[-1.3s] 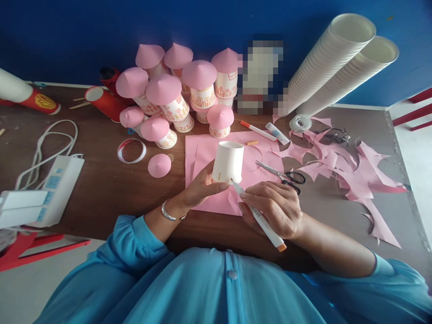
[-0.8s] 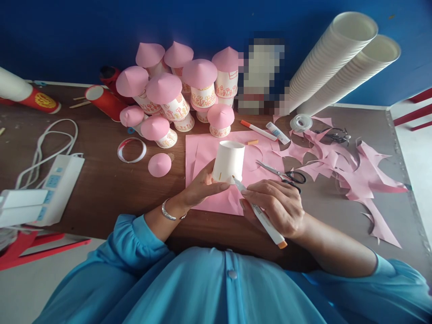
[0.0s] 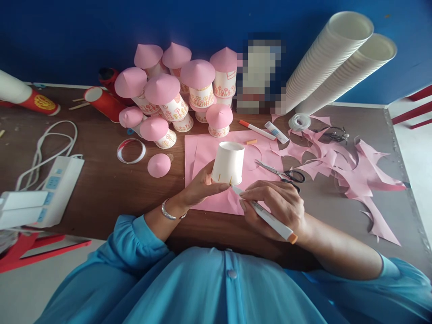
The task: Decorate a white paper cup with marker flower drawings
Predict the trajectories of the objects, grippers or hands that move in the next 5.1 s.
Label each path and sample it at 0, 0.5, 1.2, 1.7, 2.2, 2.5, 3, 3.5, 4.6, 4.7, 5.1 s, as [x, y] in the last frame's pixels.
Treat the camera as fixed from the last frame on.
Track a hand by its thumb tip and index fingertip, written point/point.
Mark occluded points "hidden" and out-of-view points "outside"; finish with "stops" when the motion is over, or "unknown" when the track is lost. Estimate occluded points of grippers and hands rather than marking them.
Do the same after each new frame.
white marker with orange end: [265, 215] [270, 217] [268, 217] [266, 216] [267, 217] [266, 217] [267, 223] [264, 228] [271, 227] stops
left hand: [231, 185]/[233, 166] [214, 175]/[230, 157] [219, 180]/[229, 170] [222, 182]/[230, 171] [221, 182]/[229, 169] [221, 182]/[228, 171] [223, 191]/[233, 177] [225, 193]/[236, 176] [218, 178]/[237, 159] [216, 179]/[237, 159] [220, 184]/[236, 166]
right hand: [244, 197]/[242, 202] [251, 200]/[247, 201] [248, 200]/[246, 203] [246, 198]/[244, 199] [247, 198]/[246, 200] [248, 198]/[246, 200] [247, 201]/[245, 206] [244, 207]/[241, 211] [250, 207]/[246, 211] [248, 206]/[244, 211] [249, 210]/[245, 213]

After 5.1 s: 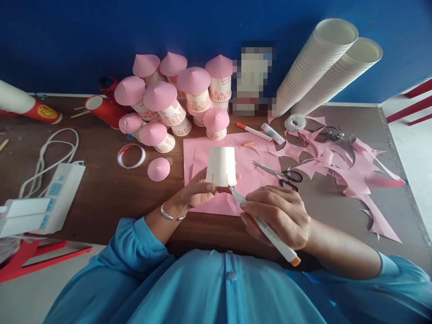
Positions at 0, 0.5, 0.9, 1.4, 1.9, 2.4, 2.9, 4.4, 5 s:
white paper cup: [221, 167] [223, 169] [224, 168] [222, 164] [223, 165] [226, 170] [233, 180] [233, 179] [232, 177]
white marker with orange end: [265, 227] [263, 224] [262, 206] [268, 173] [269, 175] [290, 182] [286, 212] [282, 210] [285, 207]
left hand: [217, 186]/[233, 168] [225, 192]/[236, 167] [226, 191]/[233, 173] [234, 186]/[221, 161] [228, 189]/[230, 164] [220, 188]/[236, 174] [230, 202]/[245, 189] [232, 200]/[242, 181] [235, 198]/[243, 182]
right hand: [246, 210]/[242, 213] [244, 206]/[242, 207] [246, 195]/[242, 187] [249, 176]/[251, 161] [252, 176]/[254, 158] [275, 171]/[264, 169] [263, 206]/[259, 201] [254, 198]/[255, 199] [258, 195]/[256, 193]

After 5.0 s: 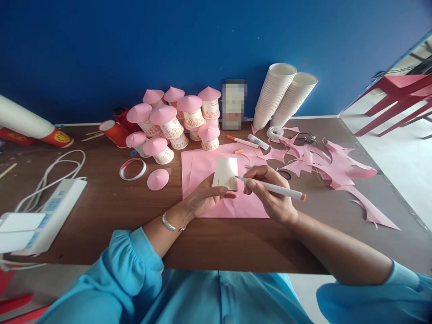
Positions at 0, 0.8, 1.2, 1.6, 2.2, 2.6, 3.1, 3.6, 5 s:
white paper cup: [225, 174] [225, 168] [225, 167] [231, 174] [222, 168] [217, 167] [217, 169] [217, 168] [212, 167]
white marker with orange end: [271, 187] [262, 184] [261, 180] [259, 180] [255, 171] [247, 158] [243, 155] [245, 181] [242, 183]
left hand: [229, 188]/[235, 177] [229, 183]/[233, 171] [230, 182]/[232, 168] [238, 194]/[233, 168] [223, 182]/[221, 162] [222, 169]/[210, 148] [204, 162]/[198, 148] [224, 179]/[213, 148] [216, 167]/[211, 153]
right hand: [247, 180]/[247, 181] [245, 181]/[242, 169] [248, 176]/[244, 161] [245, 179]/[243, 162] [251, 171]/[243, 155] [249, 152]/[238, 151] [241, 148]/[235, 152] [239, 174]/[235, 175] [240, 174]/[232, 176]

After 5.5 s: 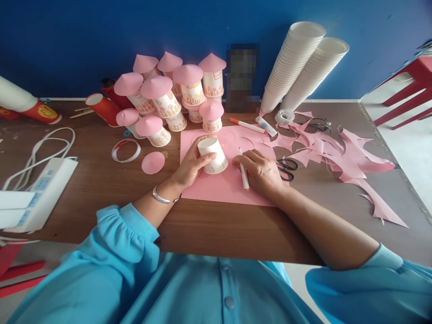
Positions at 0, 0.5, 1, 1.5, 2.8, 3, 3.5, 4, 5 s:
white marker with orange end: [244, 169] [247, 166] [245, 170] [254, 168] [267, 175] [265, 170] [246, 157] [253, 138] hidden
orange marker cap: hidden hidden hidden [240, 159] [229, 169] [230, 169] [223, 160] [238, 133] hidden
red marker cap: [234, 121] [234, 121] [234, 121] [234, 121] [234, 121] [234, 121] [234, 121] [234, 121] [220, 134]
left hand: [217, 154]/[214, 139] [221, 159]/[214, 133] [210, 147]/[212, 140] [222, 161]/[206, 125] [232, 170]/[232, 169] [234, 173]/[231, 171] [226, 164]/[224, 162] [207, 150]/[204, 141] [204, 145]/[197, 124]
right hand: [245, 162]/[234, 163] [241, 160]/[236, 159] [244, 164]/[234, 162] [240, 161]/[239, 158] [246, 171]/[245, 174] [245, 167]/[244, 173] [262, 147]/[264, 158] [262, 142]/[260, 143] [248, 128]/[247, 129]

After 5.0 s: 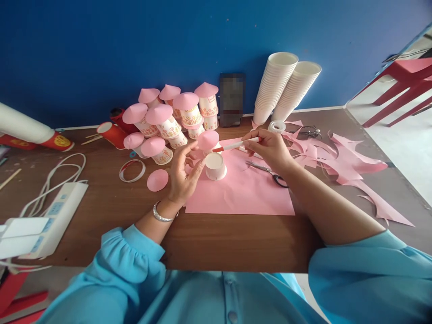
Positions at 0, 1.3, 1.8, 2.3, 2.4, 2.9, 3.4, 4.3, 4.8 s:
white paper cup: [215, 166] [215, 166] [215, 166] [215, 166] [215, 166] [215, 166] [215, 166] [210, 155] [212, 159]
white marker with red end: [238, 144] [257, 145] [240, 155] [241, 158] [242, 158] [242, 160] [236, 171] [256, 160] [252, 160]
red marker cap: [218, 149] hidden [208, 188] stops
small cup house with pink roof: [209, 141] [209, 141] [210, 143] [212, 134] stops
left hand: [204, 161]/[197, 143] [212, 184]/[209, 181] [211, 155]/[203, 148] unknown
right hand: [242, 142]/[242, 143] [244, 141]/[245, 144] [234, 156]/[233, 161] [233, 158]/[230, 163] [232, 158]/[230, 164] [231, 160]/[229, 166] [234, 172]/[225, 168] [266, 125]/[249, 157] [241, 156]/[243, 161]

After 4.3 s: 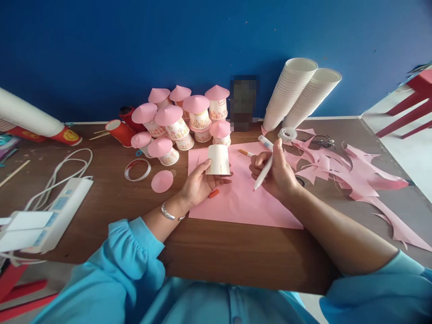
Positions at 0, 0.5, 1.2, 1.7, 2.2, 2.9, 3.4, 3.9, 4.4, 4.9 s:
white paper cup: [218, 160] [220, 165] [223, 168] [223, 169] [224, 169] [225, 170] [224, 170] [224, 169] [220, 168] [218, 167]
white marker with red end: [267, 168] [262, 169] [257, 205] [254, 205] [255, 205] [254, 205] [254, 205] [254, 209] [257, 205] [255, 204]
left hand: [212, 157]/[225, 161] [219, 164]/[224, 164] [223, 170]/[231, 159] [225, 171]/[229, 167] [224, 172]/[227, 170] [225, 172]/[229, 167] [225, 172]/[229, 167] [223, 172]/[226, 170] [219, 169]/[228, 159] [218, 164]/[229, 161]
right hand: [280, 133]/[259, 165] [252, 165]/[253, 170] [238, 191]/[237, 193] [238, 189]/[236, 193] [237, 189]/[235, 192] [238, 189]/[235, 193] [237, 190]/[234, 191] [237, 191]/[234, 196] [239, 191]/[235, 193] [238, 190]/[234, 191]

